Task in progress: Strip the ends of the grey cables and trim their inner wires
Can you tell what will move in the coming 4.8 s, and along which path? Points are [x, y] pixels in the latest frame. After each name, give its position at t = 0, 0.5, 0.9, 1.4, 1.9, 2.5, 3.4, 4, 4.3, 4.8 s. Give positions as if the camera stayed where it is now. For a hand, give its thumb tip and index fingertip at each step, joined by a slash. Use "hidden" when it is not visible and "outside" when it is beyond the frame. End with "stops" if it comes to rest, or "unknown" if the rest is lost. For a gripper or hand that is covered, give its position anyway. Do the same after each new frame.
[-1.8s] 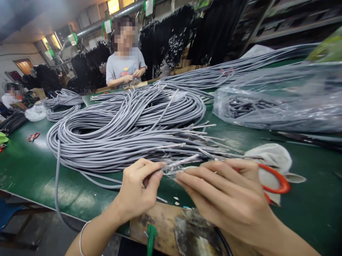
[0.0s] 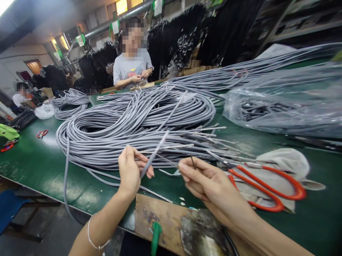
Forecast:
grey cable with stripped end: [150, 162] [162, 156] [170, 169] [165, 164] [174, 173] [176, 175] [165, 162] [182, 173] [172, 182] [172, 179]
thin black pick tool: [193, 163] [224, 171] hidden hidden hidden hidden [214, 234] [201, 198] [207, 215] hidden
left hand: [132, 138]/[136, 154] [169, 161]/[162, 163] [169, 170]/[167, 170] [158, 166]/[164, 168] [169, 174]/[171, 176] [173, 173]/[175, 178] [159, 161]/[160, 166] [179, 173]/[182, 172] [170, 168]/[173, 181] [174, 178]/[172, 177]
right hand: [179, 163]/[180, 170] [190, 160]/[201, 150] [202, 152]/[207, 143] [177, 175]/[176, 189] [189, 171]/[187, 184] [213, 161]/[202, 152] [185, 208]/[183, 219] [186, 177]/[178, 180] [185, 185]/[178, 187] [249, 156]/[245, 154]

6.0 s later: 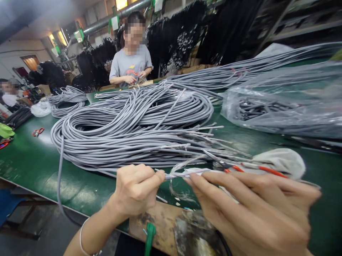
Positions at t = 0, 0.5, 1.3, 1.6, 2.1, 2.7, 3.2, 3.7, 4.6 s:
grey cable with stripped end: [168, 176] [167, 178] [178, 183] [160, 172] [160, 182] [164, 166] [160, 181] [168, 171] [173, 174]
thin black pick tool: hidden hidden hidden hidden [194, 183] hidden hidden [199, 175] hidden
left hand: [159, 175]/[165, 178] [164, 176]/[165, 180] [182, 183]/[182, 189] [162, 163]/[155, 169] [155, 156]/[150, 166] [168, 171]/[166, 160] [165, 162]/[175, 178] [174, 174]/[182, 164] [175, 175]/[175, 174]
right hand: [196, 180]/[187, 181] [189, 173]/[191, 181] [224, 163]/[224, 172] [195, 171]/[184, 150] [163, 177]/[169, 183] [187, 157]/[188, 163] [165, 183]/[168, 176] [171, 168]/[178, 176] [200, 170]/[199, 175]

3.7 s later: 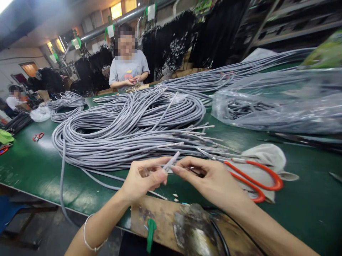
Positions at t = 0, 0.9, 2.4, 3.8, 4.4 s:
grey cable with stripped end: [165, 169] [169, 170] [168, 171] [168, 174] [172, 190]
left hand: [170, 169]/[178, 162] [172, 170]/[172, 170] [174, 171]/[173, 172] [177, 174]/[176, 175] [182, 191]/[179, 194]
right hand: [168, 165]/[175, 173] [193, 165]/[192, 169] [196, 166]/[191, 170] [183, 164]/[180, 170] [176, 185]/[195, 195]

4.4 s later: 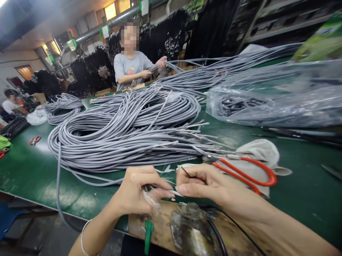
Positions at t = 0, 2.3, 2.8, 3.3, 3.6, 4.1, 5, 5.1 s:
grey cable with stripped end: [167, 190] [151, 179] [155, 167] [154, 167] [148, 163] [154, 161] [160, 163] [160, 164]
thin black pick tool: [186, 173] hidden hidden [194, 154] [188, 154] [178, 156] hidden hidden
left hand: [176, 191]/[174, 194] [144, 169]/[166, 172] [157, 172]/[151, 169] [157, 175]/[160, 175] [148, 162]/[153, 162] [152, 162]/[158, 161] [157, 165]/[164, 163] [158, 165]/[165, 164]

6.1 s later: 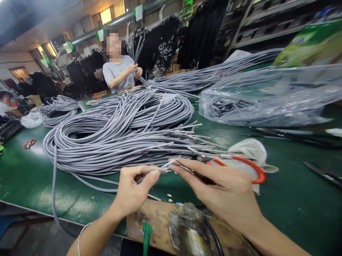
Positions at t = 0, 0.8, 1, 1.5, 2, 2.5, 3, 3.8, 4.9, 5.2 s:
grey cable with stripped end: [161, 169] [156, 180] [136, 163] [157, 174] [151, 170] [159, 176] [163, 196] [153, 174] [165, 184] [161, 172]
thin black pick tool: hidden [195, 164] [190, 164] [183, 190] [182, 176] [182, 194] [193, 181] hidden [192, 177] [181, 186]
left hand: [158, 170]/[166, 173] [158, 179]/[161, 181] [144, 164]/[147, 173] [157, 169]/[152, 191] [152, 163]/[156, 179] [154, 176]/[161, 177] [164, 196]/[164, 203] [156, 174]/[149, 177] [164, 184]/[164, 188] [163, 174]/[163, 171]
right hand: [175, 166]/[171, 162] [169, 164]/[175, 174] [168, 161]/[170, 170] [159, 174]/[155, 181] [162, 167]/[161, 177] [174, 174]/[169, 183] [168, 175]/[195, 188] [154, 178]/[156, 183] [170, 160]/[176, 175] [172, 177]/[172, 179]

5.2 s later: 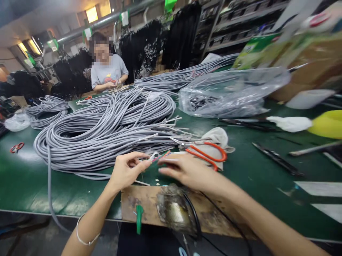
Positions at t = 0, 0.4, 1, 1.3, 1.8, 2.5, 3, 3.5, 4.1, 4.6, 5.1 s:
grey cable with stripped end: [150, 161] [142, 157] [136, 158] [135, 157] [141, 164] [142, 168] [139, 163] [144, 162] [149, 163] [136, 165] [149, 156]
large red-handled scissors: [202, 153] [195, 152] [170, 151] [142, 151] [148, 147] [148, 152] [151, 148] [157, 150] [165, 156] [167, 156] [168, 150]
thin black pick tool: [166, 169] [157, 182] stops
left hand: [151, 161]/[151, 160] [145, 154]/[144, 156] [142, 158]/[135, 159] [141, 157]/[122, 165] [144, 165]/[138, 158] [146, 156]/[143, 166] [136, 150]/[138, 160] [142, 156]/[140, 157] [154, 160]/[163, 162] [126, 169]/[131, 170] [163, 164]/[162, 147]
right hand: [159, 164]/[159, 167] [203, 154]/[198, 152] unknown

